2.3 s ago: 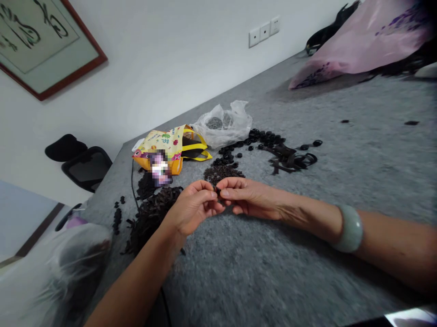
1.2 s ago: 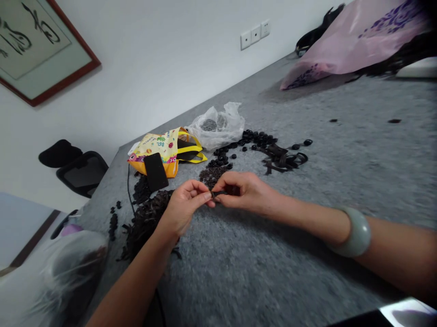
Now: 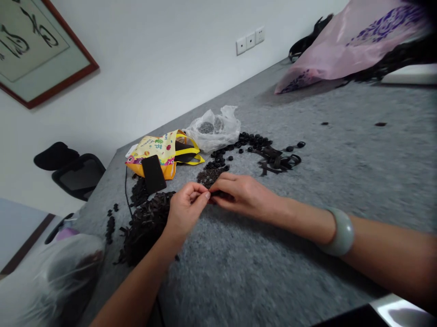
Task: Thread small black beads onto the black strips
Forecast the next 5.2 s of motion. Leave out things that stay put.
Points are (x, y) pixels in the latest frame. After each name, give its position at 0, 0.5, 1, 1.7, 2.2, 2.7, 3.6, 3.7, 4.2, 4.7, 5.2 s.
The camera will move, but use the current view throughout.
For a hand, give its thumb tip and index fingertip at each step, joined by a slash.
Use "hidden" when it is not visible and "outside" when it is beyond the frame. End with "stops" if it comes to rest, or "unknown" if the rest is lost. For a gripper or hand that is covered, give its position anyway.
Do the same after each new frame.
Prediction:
left hand: (212, 195)/(208, 196) (209, 193)/(207, 195) (207, 197)/(203, 196) (211, 199)/(203, 202) (210, 199)/(197, 202) (208, 200)/(194, 201) (207, 192)/(205, 194) (208, 193)/(206, 194) (205, 192)/(205, 194) (207, 193)/(204, 196) (206, 198)/(204, 203)

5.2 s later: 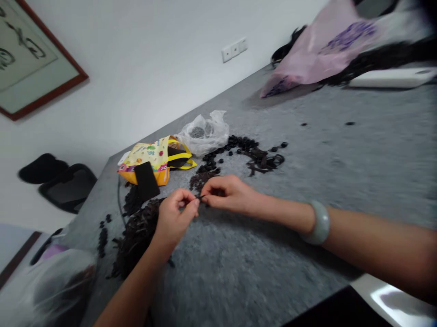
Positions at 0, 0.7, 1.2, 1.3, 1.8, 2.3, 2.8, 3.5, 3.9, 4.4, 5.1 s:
short black strip: hidden hidden hidden hidden hidden (249, 169) (205, 199) (205, 202) (204, 202) (201, 198) (199, 196)
left hand: (194, 202)/(192, 207) (147, 209)/(150, 213) (188, 204)/(191, 203) (188, 203)/(193, 201) (187, 207)/(193, 207) (193, 206)/(193, 202) (197, 203)/(197, 194) (199, 205)/(201, 199) (201, 205)/(203, 200) (199, 199)/(200, 195) (191, 194)/(189, 188)
right hand: (201, 199)/(202, 202) (248, 166)/(245, 166) unknown

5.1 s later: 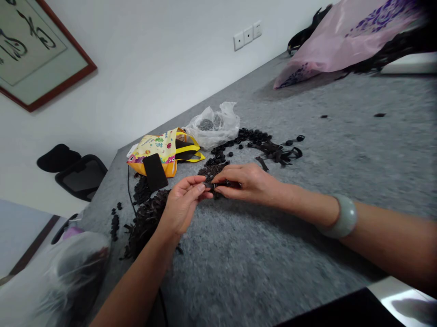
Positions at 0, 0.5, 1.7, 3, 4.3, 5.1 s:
left hand: (205, 184)/(203, 179) (207, 184)/(203, 182) (212, 191)/(203, 189) (209, 187)/(207, 187) (210, 191)/(206, 195) (205, 189)/(196, 196)

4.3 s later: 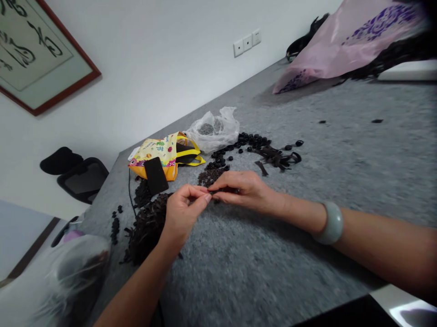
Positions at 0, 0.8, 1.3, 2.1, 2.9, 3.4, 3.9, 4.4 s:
left hand: (209, 196)/(206, 199) (205, 194)/(196, 201) (200, 188)/(195, 193) (202, 191)/(201, 194) (206, 191)/(206, 190) (210, 193)/(205, 193) (208, 192)/(204, 193) (210, 197)/(207, 186)
right hand: (215, 197)/(210, 193) (214, 196)/(207, 190) (211, 189)/(206, 187) (211, 187)/(212, 188) (209, 187)/(211, 189) (211, 193)/(208, 185) stops

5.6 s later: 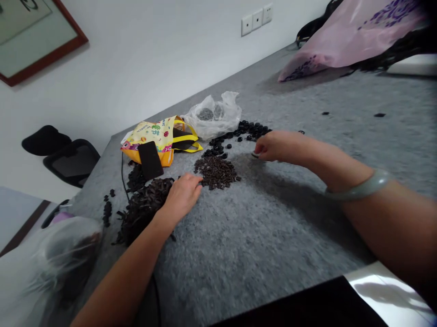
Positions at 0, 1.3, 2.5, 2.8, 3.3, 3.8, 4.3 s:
short black strip: hidden (217, 181) (216, 180) (213, 181) (211, 175) (211, 178) (214, 174)
left hand: (200, 185)/(205, 181) (212, 182)/(208, 178) (214, 182)/(213, 180) (210, 176)/(210, 175) (209, 175)/(209, 181) (212, 180)/(210, 180) (204, 178)/(201, 181)
right hand: (263, 155)/(258, 156) (218, 180)/(222, 182) (219, 181)/(220, 184) (213, 181)/(218, 183) (212, 179)/(214, 178) (212, 180)/(215, 180) (213, 180)/(209, 175)

